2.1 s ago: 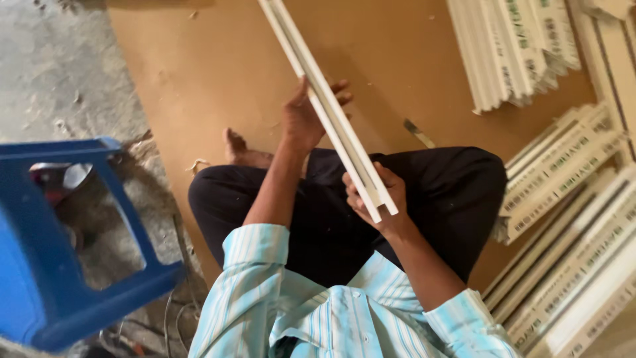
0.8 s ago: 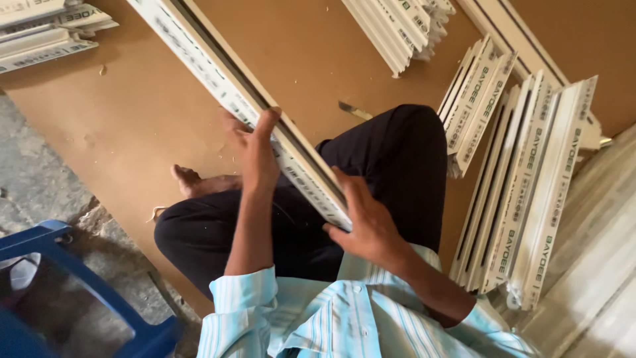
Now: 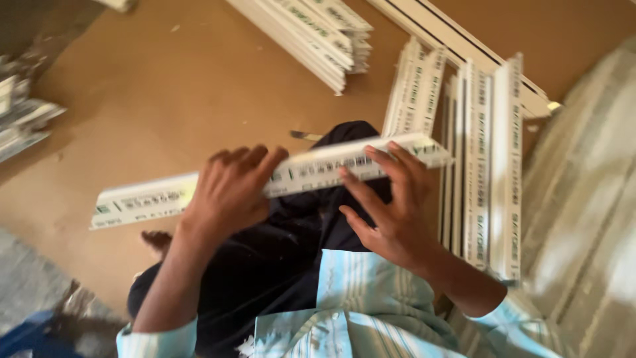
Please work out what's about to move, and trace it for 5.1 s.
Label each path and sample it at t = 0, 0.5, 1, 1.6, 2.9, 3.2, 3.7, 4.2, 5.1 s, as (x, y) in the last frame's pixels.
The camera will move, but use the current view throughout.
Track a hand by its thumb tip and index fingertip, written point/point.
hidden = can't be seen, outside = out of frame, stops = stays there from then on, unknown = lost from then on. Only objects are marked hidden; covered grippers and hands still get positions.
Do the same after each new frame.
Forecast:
long white PVC profile: (273, 181) (300, 203) (462, 162) (476, 171) (488, 170) (487, 170) (490, 169) stops
left hand: (250, 188)/(280, 156) (306, 213)/(335, 184) (273, 219)/(275, 201) (261, 212)/(263, 196) (250, 208)/(250, 194) stops
right hand: (348, 209)/(345, 175) (367, 241)/(357, 204) (463, 214)/(493, 189) (466, 215)/(495, 198) (471, 214)/(499, 197) (469, 200)/(495, 176) (476, 182)/(513, 169) (506, 189)/(526, 179) (495, 189)/(519, 185)

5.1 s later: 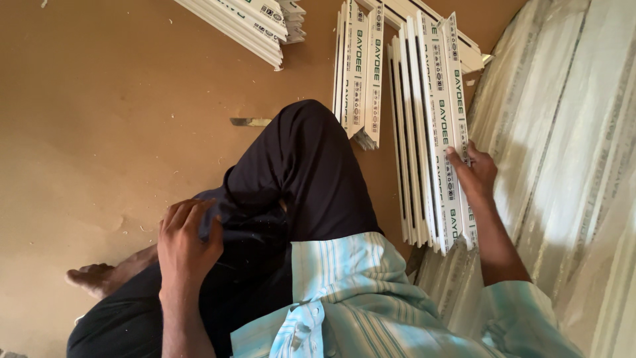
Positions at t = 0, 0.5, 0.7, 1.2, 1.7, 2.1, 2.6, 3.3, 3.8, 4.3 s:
left hand: (212, 219)/(211, 202) (211, 217)/(209, 201) (211, 217)/(209, 200) (212, 217)/(209, 201) (212, 217)/(209, 201) (211, 217)/(208, 200) (212, 214)/(210, 204) (241, 202)/(233, 193) (267, 236)/(262, 228) (262, 232)/(261, 224)
right hand: (449, 151)/(467, 143) (425, 162)/(466, 127) (426, 161)/(466, 126) (426, 159)/(464, 124) (426, 157)/(463, 120) (426, 147)/(469, 112) (312, 213)/(320, 175) (336, 197)/(331, 179) (327, 224)/(315, 210) (315, 199)/(302, 183)

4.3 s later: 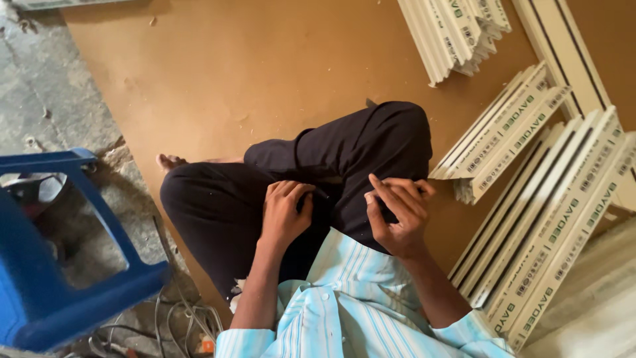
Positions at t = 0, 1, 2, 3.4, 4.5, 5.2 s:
bundle of grey seal strips: hidden outside outside (205, 93) (203, 100) (203, 108)
left hand: (308, 197)/(312, 189) outside outside (225, 77)/(212, 71) (213, 78)/(209, 76) (196, 65)/(189, 59)
right hand: (371, 198)/(371, 176) (371, 137)/(367, 125) (362, 133)/(357, 120) (349, 150)/(344, 134) (343, 142)/(337, 128) (340, 139)/(334, 125)

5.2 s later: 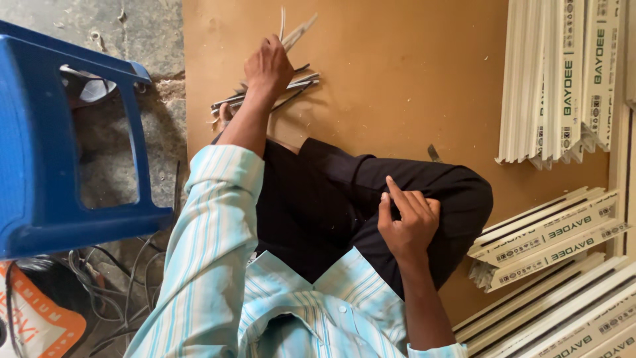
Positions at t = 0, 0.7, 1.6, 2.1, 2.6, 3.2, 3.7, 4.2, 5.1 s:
short white PVC profile: hidden hidden (538, 99) (538, 99) (538, 99) (535, 104) (521, 101) (452, 106) (324, 116)
grey seal strip: (286, 44) (270, 61) (359, 150) (431, 169) (450, 185) (428, 200) (405, 184) (416, 191) (331, 197)
grey seal strip: (281, 35) hidden (406, 160) (522, 194) (560, 211) (522, 202) (477, 172) (516, 177) (356, 179)
left hand: (281, 53)/(277, 45) (266, 66)/(263, 55) (362, 156)/(374, 135) (420, 167)/(450, 127) (449, 194)/(471, 154) (568, 69)/(548, 49) (556, 53)/(534, 38) unknown
right hand: (387, 193)/(388, 178) (387, 198)/(388, 184) (366, 160)/(362, 138) (443, 173)/(445, 141) (471, 172)/(450, 172) (469, 159)/(448, 157) (438, 141)/(421, 142) (457, 145)/(437, 146) (312, 154)/(343, 134)

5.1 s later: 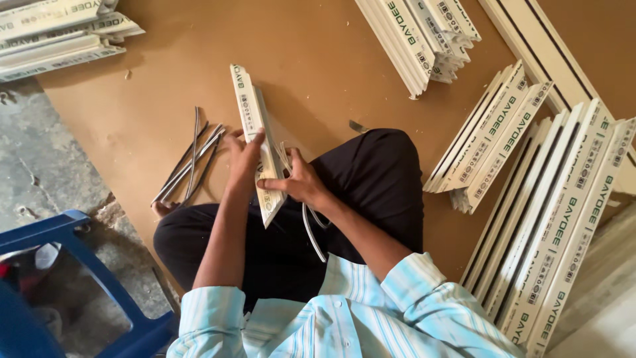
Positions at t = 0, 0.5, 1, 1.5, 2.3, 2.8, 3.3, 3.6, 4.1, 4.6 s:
short white PVC profile: (256, 144) (262, 129) (260, 129) (260, 127) (263, 124) (276, 116) (277, 120) stops
grey seal strip: (303, 207) (310, 194) (326, 183) (321, 185) (326, 178) (376, 210) (350, 221) (352, 212) (346, 212) (338, 213)
grey seal strip: (296, 184) (269, 183) (261, 197) (250, 203) (244, 209) (200, 217) stops
left hand: (256, 130)/(248, 130) (266, 133)/(285, 136) (264, 127)/(286, 135) (252, 120)/(294, 138) (257, 120)/(285, 131) (282, 115)/(293, 120) (276, 116)/(290, 121) stops
right hand: (261, 183)/(281, 149) (285, 154)/(287, 163) (308, 142)/(302, 152) (298, 148)/(298, 141) (306, 143)/(310, 140) (371, 196)/(360, 193) (325, 210)/(320, 197) (334, 195)/(325, 180) (325, 198)/(330, 200) (315, 198)/(325, 204)

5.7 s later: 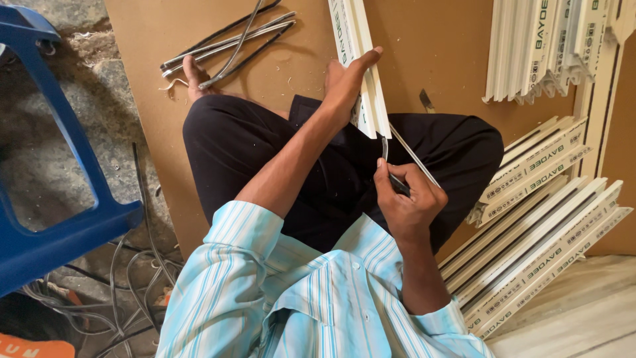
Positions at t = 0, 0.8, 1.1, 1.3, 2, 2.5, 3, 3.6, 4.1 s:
grey seal strip: (399, 185) (401, 178) (401, 194) (405, 194) (406, 187) (396, 181) (399, 175) (407, 162) (407, 181)
left hand: (376, 52)/(370, 65) (379, 54)/(372, 68) (378, 54)/(372, 66) (378, 54)/(373, 66) (378, 55)/(371, 67) (381, 55)/(374, 68) (380, 54)/(373, 66) (381, 53)/(361, 65) (389, 60)/(351, 64)
right hand: (382, 159)/(389, 169) (392, 156)/(391, 148) (396, 161)/(394, 161) (398, 165)/(389, 164) (397, 157)/(394, 168) (384, 157)/(386, 172) (387, 151)/(387, 157) (388, 133)/(397, 142) (388, 120)/(392, 105)

